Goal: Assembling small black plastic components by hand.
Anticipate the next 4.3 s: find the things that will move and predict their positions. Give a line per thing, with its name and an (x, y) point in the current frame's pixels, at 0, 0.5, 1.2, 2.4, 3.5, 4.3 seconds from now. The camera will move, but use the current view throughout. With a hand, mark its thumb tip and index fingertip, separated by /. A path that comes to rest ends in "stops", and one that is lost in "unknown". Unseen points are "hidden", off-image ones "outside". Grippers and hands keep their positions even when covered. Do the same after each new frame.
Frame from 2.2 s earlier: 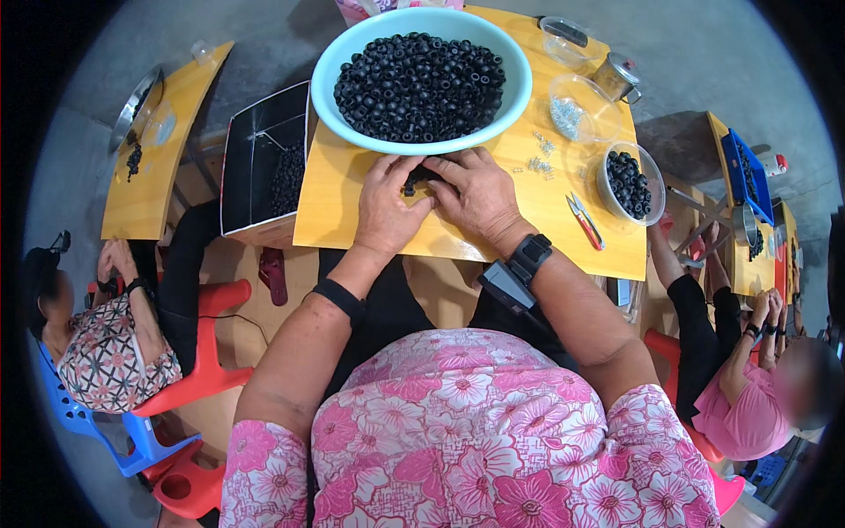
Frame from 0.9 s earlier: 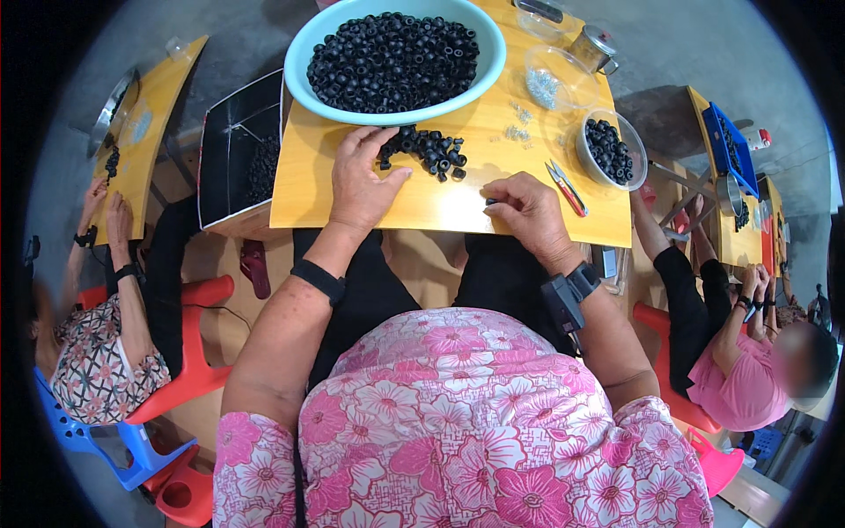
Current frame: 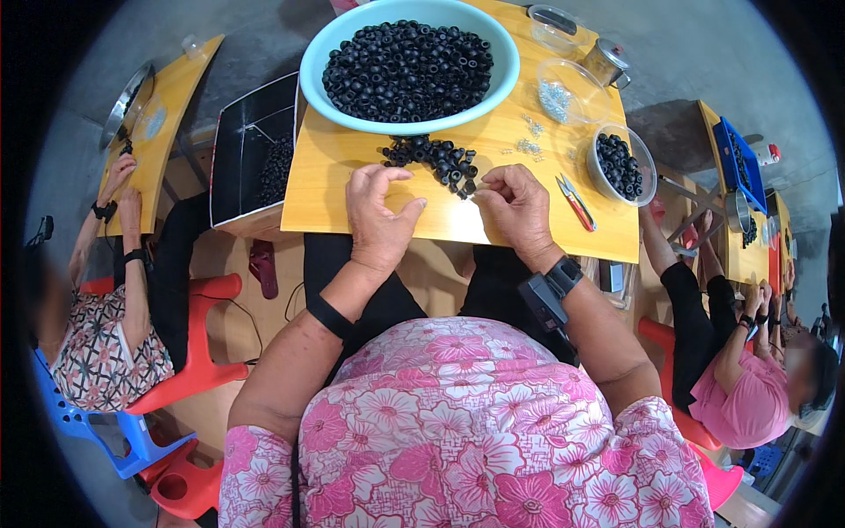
small black plastic cap: hidden (466, 183) (473, 189) (470, 205) stops
left hand: (413, 199)/(404, 176) (449, 211)/(458, 194) (443, 199)/(447, 178) (467, 212)/(467, 203) stops
right hand: (480, 194)/(488, 184) (473, 196)/(472, 180) (476, 196)/(475, 181) (519, 168)/(516, 161) (503, 192)/(505, 192) (478, 203)/(476, 197)

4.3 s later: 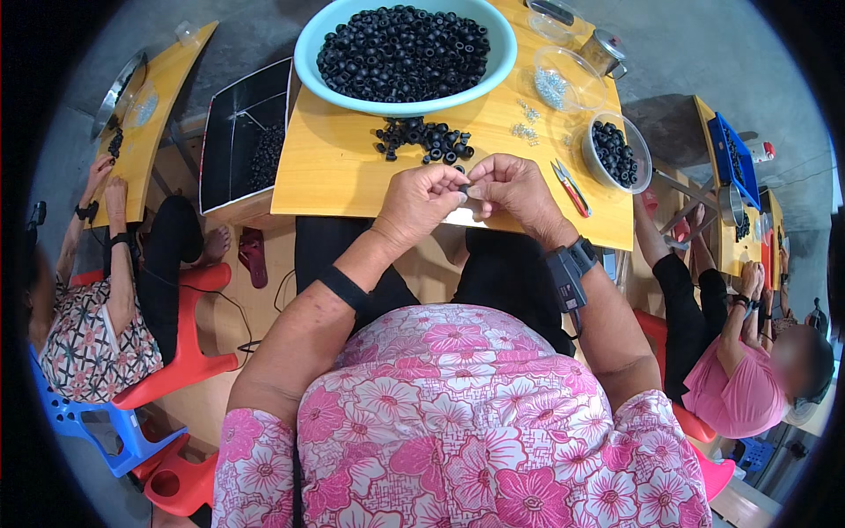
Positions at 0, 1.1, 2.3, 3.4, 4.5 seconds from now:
small black plastic cap: (463, 189) (464, 192) (466, 228) (462, 189) (454, 181)
left hand: (460, 197)/(463, 185) (459, 202)/(459, 190) (458, 234)/(463, 224) (459, 197)/(458, 187) (455, 192)/(452, 182)
right hand: (472, 186)/(471, 181) (539, 154)/(538, 152) (451, 192)/(446, 179) (472, 179)/(472, 179) (478, 183)/(473, 176)

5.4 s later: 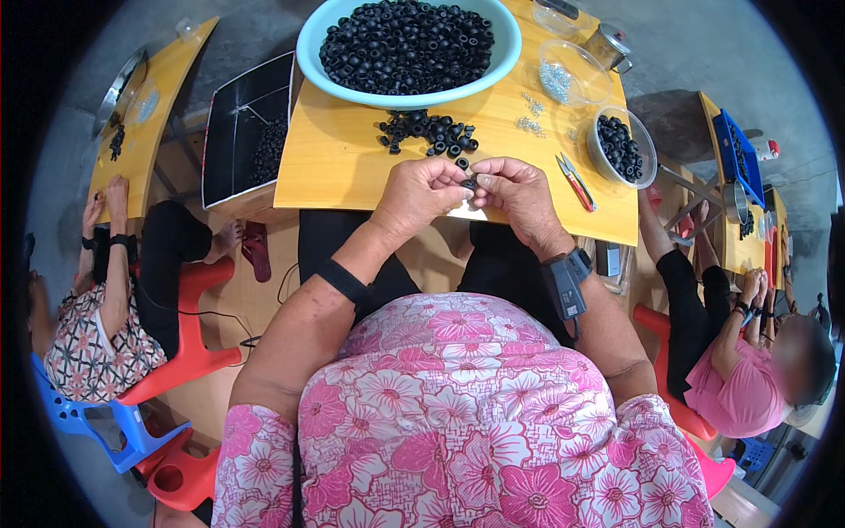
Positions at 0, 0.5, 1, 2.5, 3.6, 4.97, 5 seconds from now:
left hand: (464, 190)/(463, 184) (465, 191)/(463, 185) (467, 194)/(463, 186) (466, 194)/(464, 186) (469, 202)/(472, 188) stops
right hand: (483, 176)/(473, 172) (481, 180)/(473, 173) (479, 183)/(473, 176) (481, 178)/(470, 178) (478, 194)/(468, 198) (483, 189)/(472, 194) (483, 188)/(472, 195)

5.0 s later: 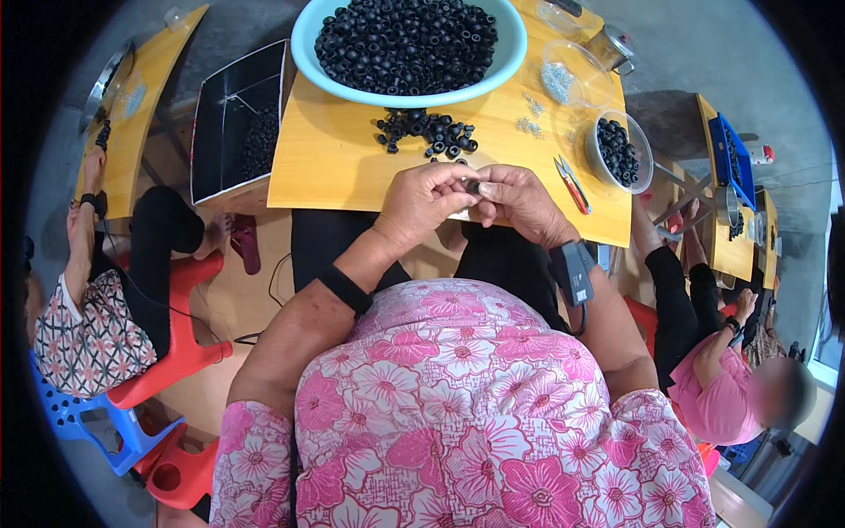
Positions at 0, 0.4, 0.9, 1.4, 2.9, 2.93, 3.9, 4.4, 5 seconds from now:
small black plastic cap: (473, 187) (474, 186) (472, 190) (470, 194) (465, 187) (466, 187) (473, 173) (629, 145) hidden
left hand: (469, 200)/(473, 180) (467, 193)/(472, 182) (462, 194)/(469, 184) (462, 197)/(469, 187) (465, 199)/(472, 176) (465, 199)/(472, 175) (459, 195)/(467, 169) (460, 197)/(473, 179) (462, 205)/(462, 201)
right hand: (480, 182)/(468, 188) (482, 181)/(470, 187) (480, 184)/(469, 193) (477, 188)/(467, 196) (469, 194)/(465, 188) (469, 193)/(465, 188) (474, 182)/(472, 173) (623, 153)/(633, 142) (474, 156)/(481, 138)

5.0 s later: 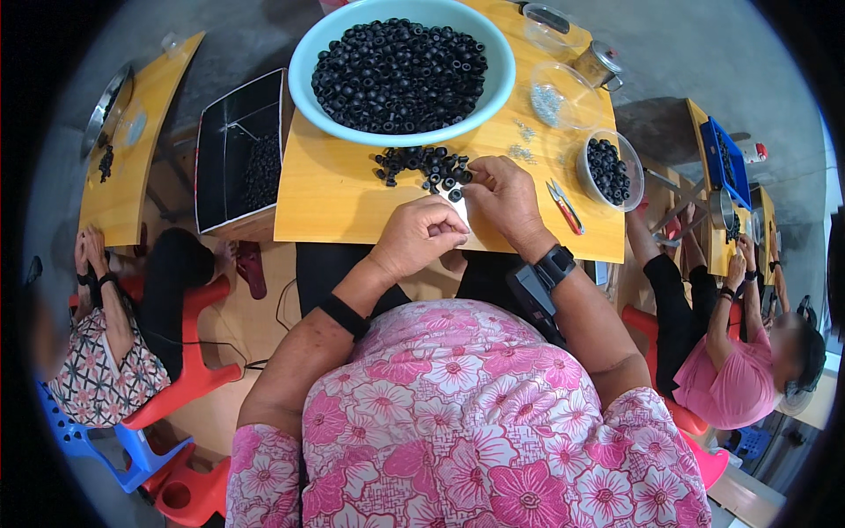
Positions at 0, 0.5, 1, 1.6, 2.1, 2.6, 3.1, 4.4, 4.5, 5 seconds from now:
small black plastic cap: (465, 177) (474, 190) (457, 211) (459, 216) (460, 213) stops
left hand: (459, 238)/(459, 235) (457, 217)/(459, 213) (452, 216)/(458, 215) (458, 221)/(457, 218) (457, 218)/(457, 214) (454, 210)/(460, 208) (455, 209)/(456, 209) (455, 217)/(459, 213) stops
right hand: (469, 188)/(475, 170) (476, 201)/(475, 186) (466, 220)/(457, 202) (541, 169)/(540, 167) (522, 182)/(521, 180) (475, 208)/(476, 205) (473, 208)/(470, 203) (478, 162)/(464, 148) (478, 161)/(463, 146) (484, 177)/(473, 165)

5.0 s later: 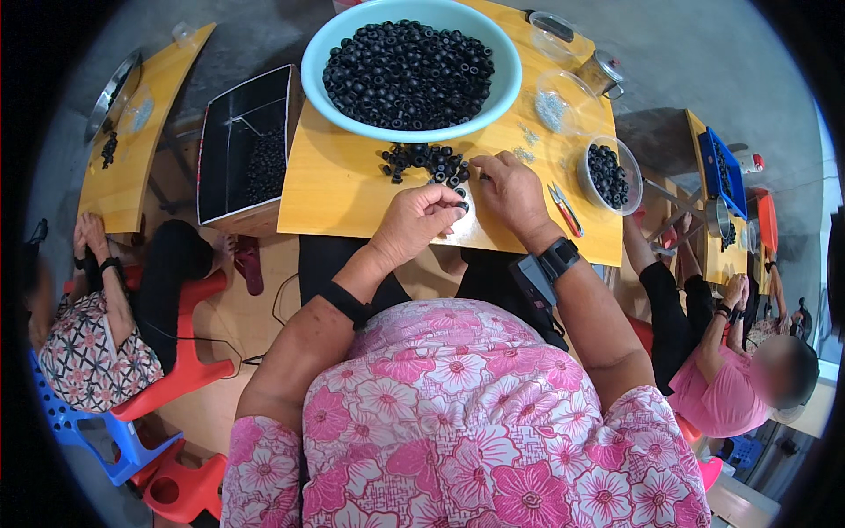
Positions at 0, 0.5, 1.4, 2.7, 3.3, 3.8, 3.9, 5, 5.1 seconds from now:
small black plastic insert: (483, 176) (483, 193) (470, 198) (467, 208) stops
right hand: (487, 178)/(477, 166) (487, 193)/(481, 185) (477, 200)/(469, 192) (476, 211)/(468, 203) (471, 203)/(463, 195) stops

